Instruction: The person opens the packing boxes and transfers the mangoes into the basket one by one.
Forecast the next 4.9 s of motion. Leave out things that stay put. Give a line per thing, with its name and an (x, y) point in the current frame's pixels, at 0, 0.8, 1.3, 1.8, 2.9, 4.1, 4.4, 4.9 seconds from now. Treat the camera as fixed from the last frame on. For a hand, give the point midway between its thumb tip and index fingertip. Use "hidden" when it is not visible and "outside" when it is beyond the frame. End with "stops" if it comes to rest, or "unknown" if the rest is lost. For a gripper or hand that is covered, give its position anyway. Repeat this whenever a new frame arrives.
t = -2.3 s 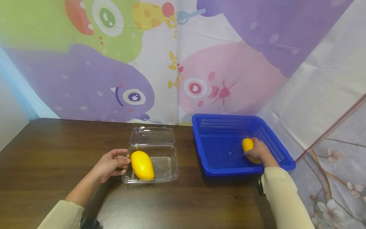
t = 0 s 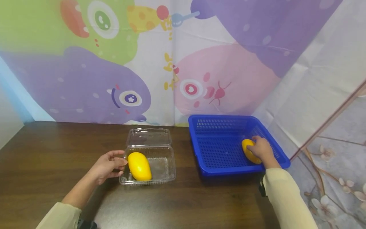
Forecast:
right hand: (245, 141) (242, 139) (240, 139) (237, 140) (224, 140) (214, 140) (211, 140) (206, 141)

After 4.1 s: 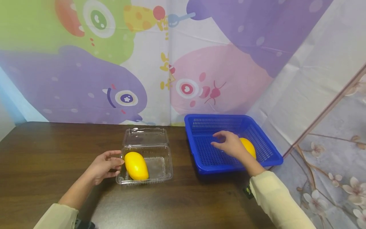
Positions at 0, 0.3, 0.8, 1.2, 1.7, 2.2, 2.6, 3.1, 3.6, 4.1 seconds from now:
right hand: (210, 139) (207, 139) (202, 140) (198, 140) (193, 141) (189, 141) (184, 141) (177, 142) (166, 145) (156, 150)

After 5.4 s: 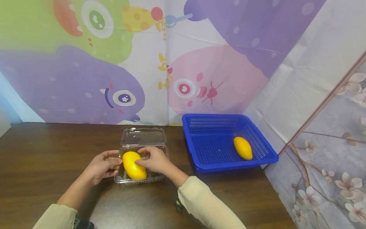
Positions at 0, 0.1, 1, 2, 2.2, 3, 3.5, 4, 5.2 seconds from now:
yellow mango: (134, 165) (134, 165) (133, 165) (136, 161) (138, 159) (147, 151) (154, 148) (158, 146) (176, 136)
right hand: (137, 155) (136, 155) (130, 158) (133, 156) (135, 154) (144, 146) (151, 143) (154, 142) (172, 132)

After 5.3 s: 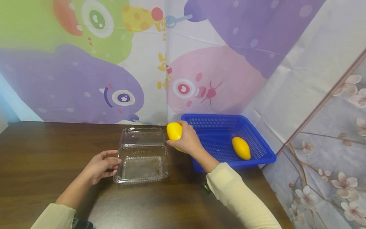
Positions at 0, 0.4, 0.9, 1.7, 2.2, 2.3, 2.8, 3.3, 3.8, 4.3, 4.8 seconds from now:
yellow mango: (177, 135) (181, 135) (185, 135) (191, 135) (196, 137) (197, 137) (200, 139) (204, 140) (209, 142) (213, 144) (216, 145)
right hand: (172, 131) (176, 131) (180, 130) (186, 131) (191, 132) (192, 132) (195, 134) (198, 135) (203, 137) (207, 138) (211, 140)

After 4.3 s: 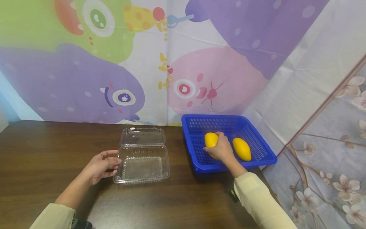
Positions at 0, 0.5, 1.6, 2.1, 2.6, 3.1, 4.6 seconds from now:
yellow mango: (213, 144) (217, 146) (223, 147) (225, 147) (226, 147) (228, 147) (228, 149)
right hand: (208, 139) (211, 141) (218, 142) (219, 142) (220, 141) (222, 142) (223, 145)

